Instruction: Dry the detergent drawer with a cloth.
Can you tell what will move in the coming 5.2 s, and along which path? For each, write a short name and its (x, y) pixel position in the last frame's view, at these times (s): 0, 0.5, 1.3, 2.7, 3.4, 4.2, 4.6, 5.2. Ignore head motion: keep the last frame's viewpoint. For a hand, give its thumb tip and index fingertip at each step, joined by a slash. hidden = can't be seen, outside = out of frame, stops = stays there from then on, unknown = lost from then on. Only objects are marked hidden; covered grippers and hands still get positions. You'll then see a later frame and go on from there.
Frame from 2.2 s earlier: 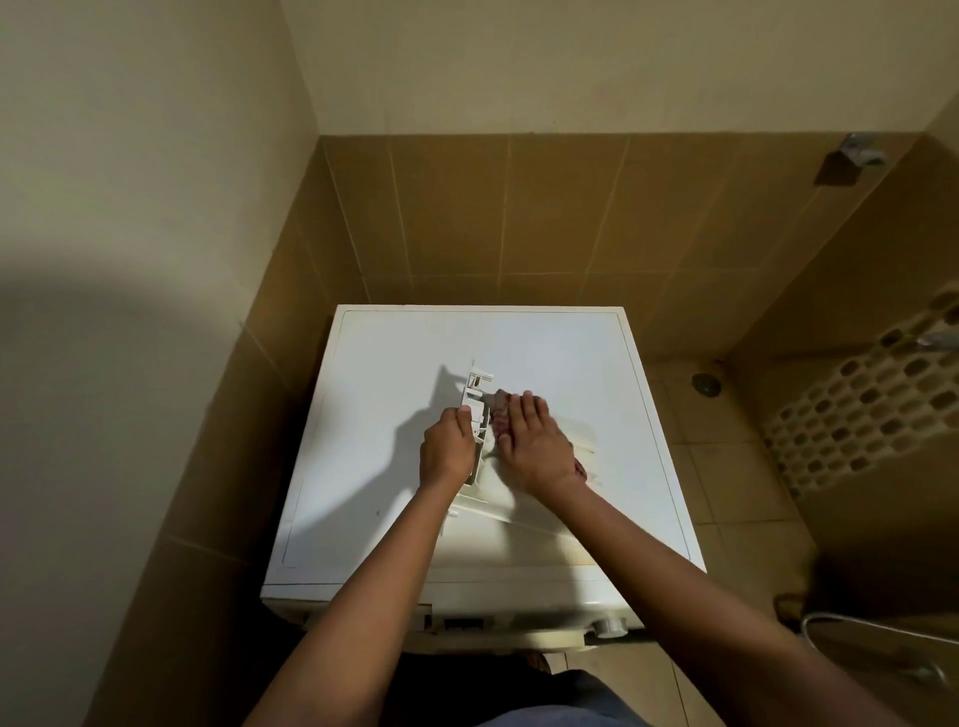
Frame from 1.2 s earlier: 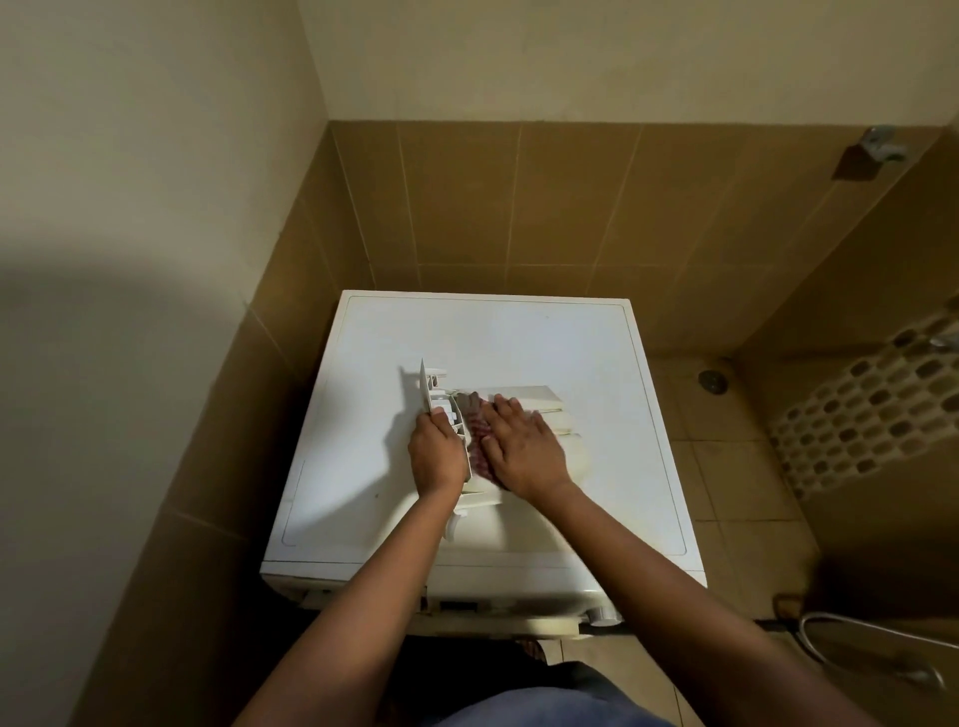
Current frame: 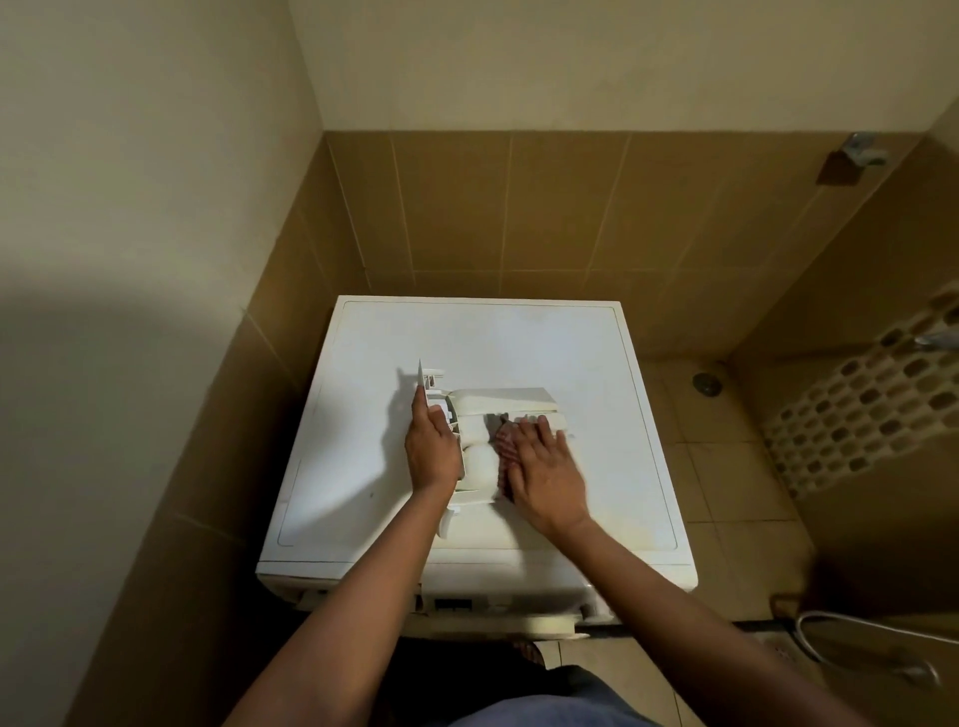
red checkered cloth: (508, 447) (521, 450) (511, 413) (530, 453) (514, 484) (519, 429) (476, 422) (491, 431)
right hand: (514, 461)/(516, 427) (535, 422)/(533, 403) (507, 376)/(506, 384) (540, 479)/(537, 456) (512, 468)/(517, 437) (524, 394)/(521, 382) (455, 396)/(452, 382) (495, 392)/(501, 373)

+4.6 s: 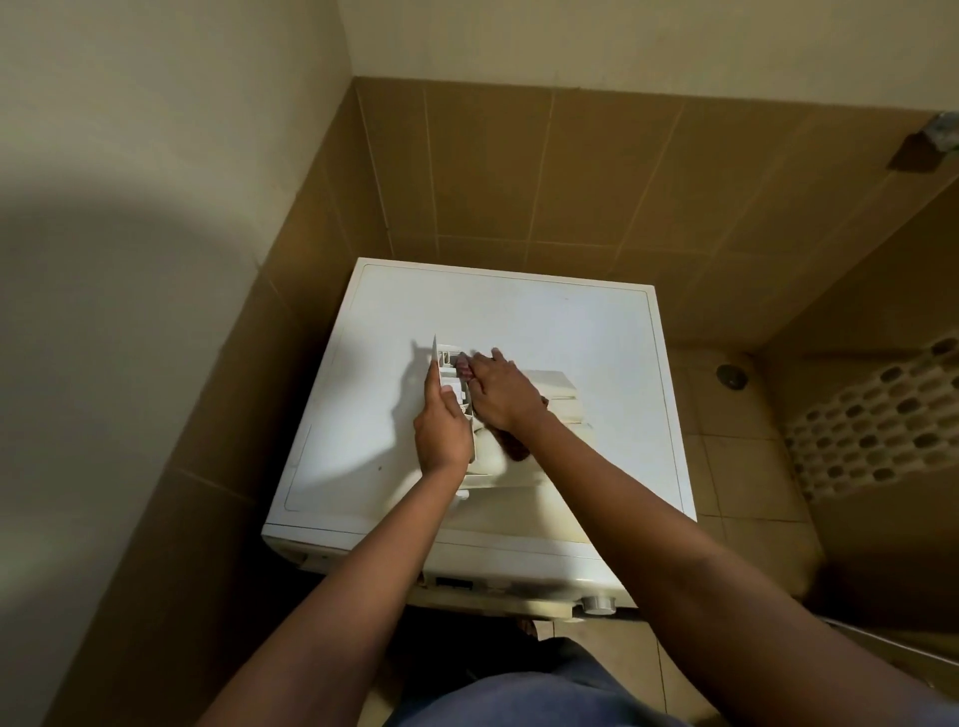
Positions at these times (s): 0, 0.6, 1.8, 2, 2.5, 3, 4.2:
red checkered cloth: (491, 405) (506, 415) (509, 439) (504, 443) (561, 435) (551, 428) (518, 459)
left hand: (443, 387)/(432, 360) (446, 386)/(434, 358) (446, 387)/(436, 361) (446, 387)/(436, 362) (446, 388)/(436, 362) (447, 388)/(436, 362) (435, 395)/(463, 399)
right hand: (472, 376)/(470, 360) (515, 375)/(522, 355) (507, 464)/(510, 427) (509, 477)/(509, 438) (562, 452)/(572, 420) (584, 402)/(588, 395) (538, 435)/(525, 422)

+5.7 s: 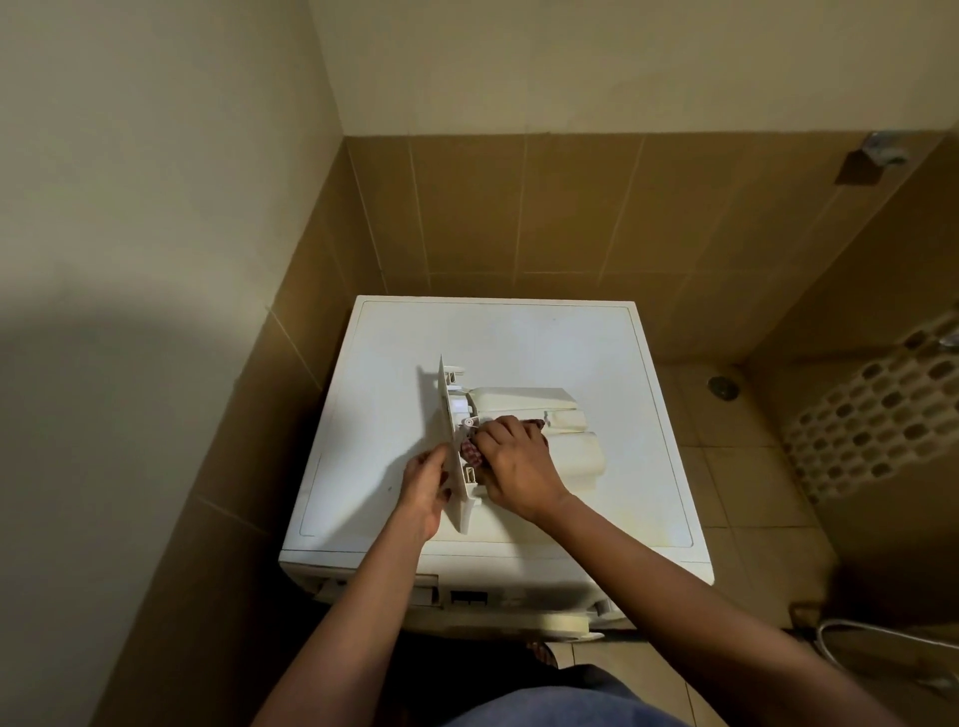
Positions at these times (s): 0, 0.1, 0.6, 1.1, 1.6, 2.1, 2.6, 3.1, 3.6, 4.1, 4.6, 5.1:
white plastic detergent drawer: (509, 435) (512, 436) (481, 381) (479, 385) (483, 385) (478, 382) (470, 385) (468, 388) (468, 383) stops
red checkered cloth: (479, 445) (482, 432) (549, 385) (575, 356) (497, 336) (511, 369) (489, 402) (481, 318) (478, 389) (491, 412) (531, 438) (515, 390)
left hand: (450, 450)/(459, 452) (455, 447)/(470, 463) (443, 372)/(458, 389) (437, 360)/(435, 375) (451, 349)/(445, 362) (454, 347)/(447, 366) (427, 354)/(440, 362) (402, 347)/(429, 369) (365, 359)/(432, 363) (416, 346)/(430, 357) (416, 348)/(429, 364) (424, 340)/(428, 361)
right hand: (483, 466)/(479, 451) (487, 448)/(481, 435) (533, 388)/(528, 372) (574, 338)/(561, 309) (499, 340)/(502, 312) (514, 384)/(505, 364) (484, 427)/(481, 389) (439, 323)/(442, 288) (434, 412)/(428, 364) (454, 445)/(429, 419) (525, 446)/(514, 411) (494, 357)/(508, 326)

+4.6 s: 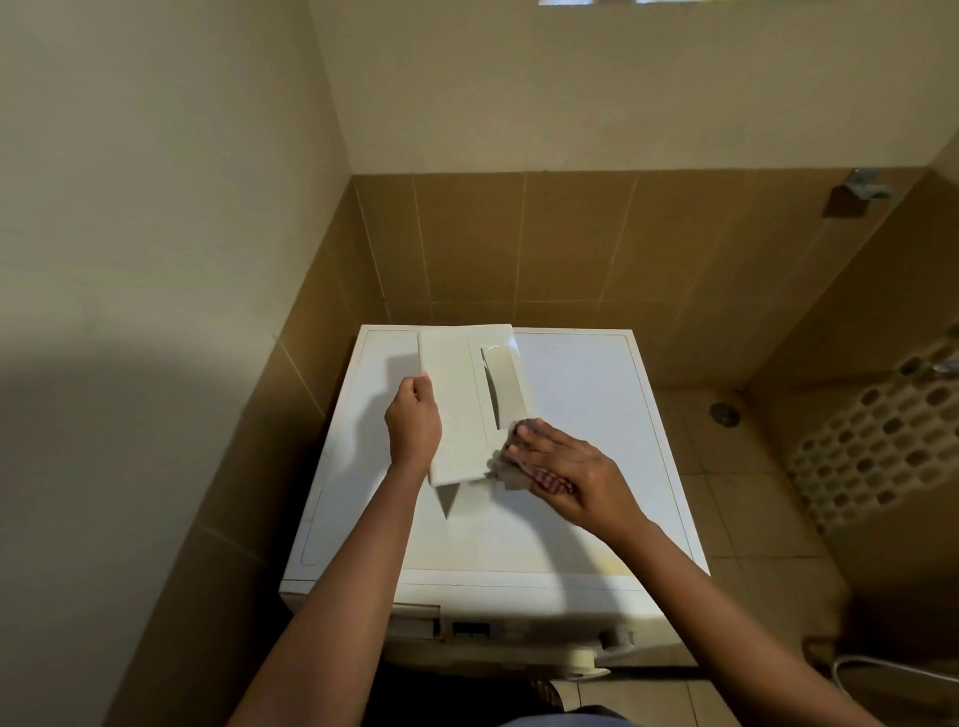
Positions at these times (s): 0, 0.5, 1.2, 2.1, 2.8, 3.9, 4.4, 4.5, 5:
white plastic detergent drawer: (474, 411) (469, 408) (470, 419) (472, 410) (473, 408) (475, 465) (476, 437) (477, 437) (468, 437)
red checkered cloth: (532, 465) (516, 417) (492, 350) (510, 455) (522, 445) (552, 383) (549, 357) (543, 366) (450, 363)
left hand: (420, 376)/(432, 392) (428, 369)/(431, 389) (407, 368)/(424, 381) (408, 372)/(435, 397) (417, 381)/(438, 387) (421, 407)/(418, 436) (408, 367)/(432, 412) (415, 366)/(435, 409) (411, 369)/(422, 397)
right hand: (526, 473)/(515, 438) (495, 385)/(508, 354) (441, 338)/(439, 313) (517, 465)/(476, 440) (495, 445)/(482, 423) (535, 366)/(503, 334) (562, 323)/(564, 333) (536, 333)/(547, 346) (451, 361)/(445, 363)

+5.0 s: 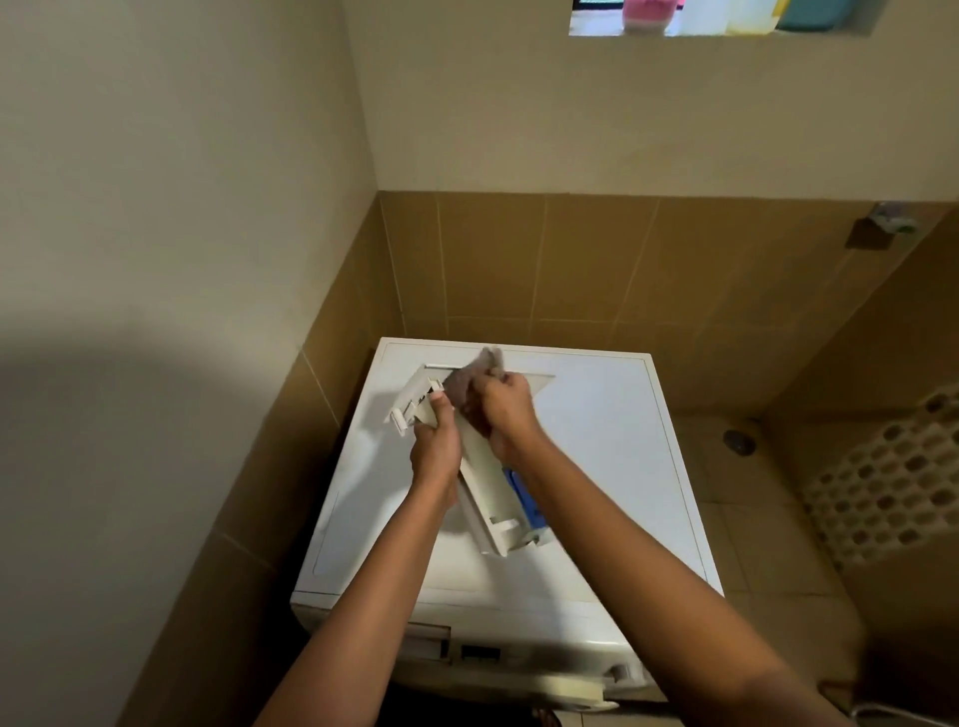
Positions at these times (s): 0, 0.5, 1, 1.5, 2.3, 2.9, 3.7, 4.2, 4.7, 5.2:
white plastic detergent drawer: (487, 457) (494, 453) (496, 437) (497, 445) (512, 430) (504, 422) (469, 417) (490, 432) (488, 444) (487, 432)
red checkered cloth: (474, 382) (516, 393) (521, 377) (519, 385) (486, 400) (476, 399) (523, 406) (473, 402) (502, 412) (487, 406)
left hand: (435, 387)/(442, 414) (451, 390)/(426, 403) (434, 382)/(426, 389) (453, 382)/(437, 387) (433, 374)/(456, 391) (420, 362)/(444, 375) (388, 366)/(407, 376) (414, 373)/(439, 379) (424, 382)/(448, 397) (414, 378)/(441, 394)
right hand: (474, 380)/(468, 382) (531, 382)/(527, 371) (524, 367)/(529, 362) (516, 387)/(531, 362) (468, 444)/(460, 416) (444, 456)/(447, 388) (557, 406)/(550, 383) (493, 417)/(488, 403) (494, 391)/(520, 383) (490, 426)/(482, 384)

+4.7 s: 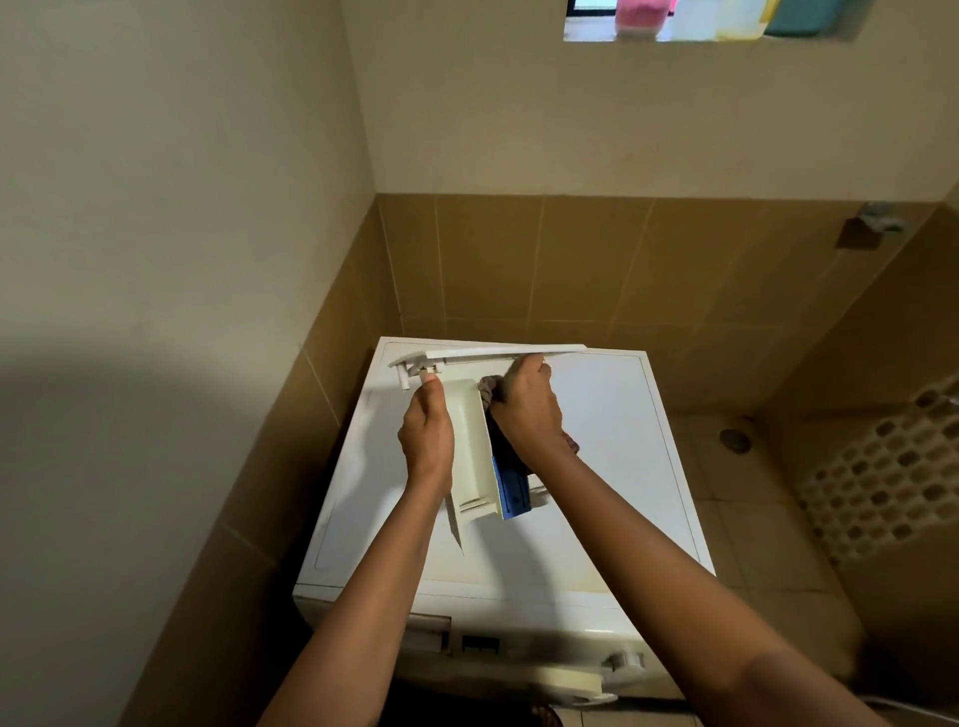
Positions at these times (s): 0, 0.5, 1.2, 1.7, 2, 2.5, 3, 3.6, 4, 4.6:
white plastic detergent drawer: (487, 435) (486, 424) (475, 422) (474, 416) (475, 424) (489, 420) (463, 406) stops
red checkered cloth: (501, 405) (486, 398) (503, 428) (528, 386) (521, 413) (530, 403) (519, 419) (514, 421) (519, 433) (522, 367)
left hand: (424, 374)/(448, 390) (414, 371)/(441, 387) (412, 369)/(430, 377) (401, 372)/(422, 385) (401, 375)/(426, 386) (420, 369)/(440, 383) (394, 362)/(412, 369) (393, 358)/(410, 366) (394, 362)/(413, 371) (387, 372)/(405, 378)
right hand: (493, 384)/(518, 376) (489, 417)/(481, 377) (511, 420)/(497, 406) (505, 428)/(510, 382) (531, 412)/(536, 380) (525, 380)/(566, 351) (526, 428)/(547, 390) (513, 473)/(498, 439) (513, 446)/(512, 439) (535, 355)/(530, 353)

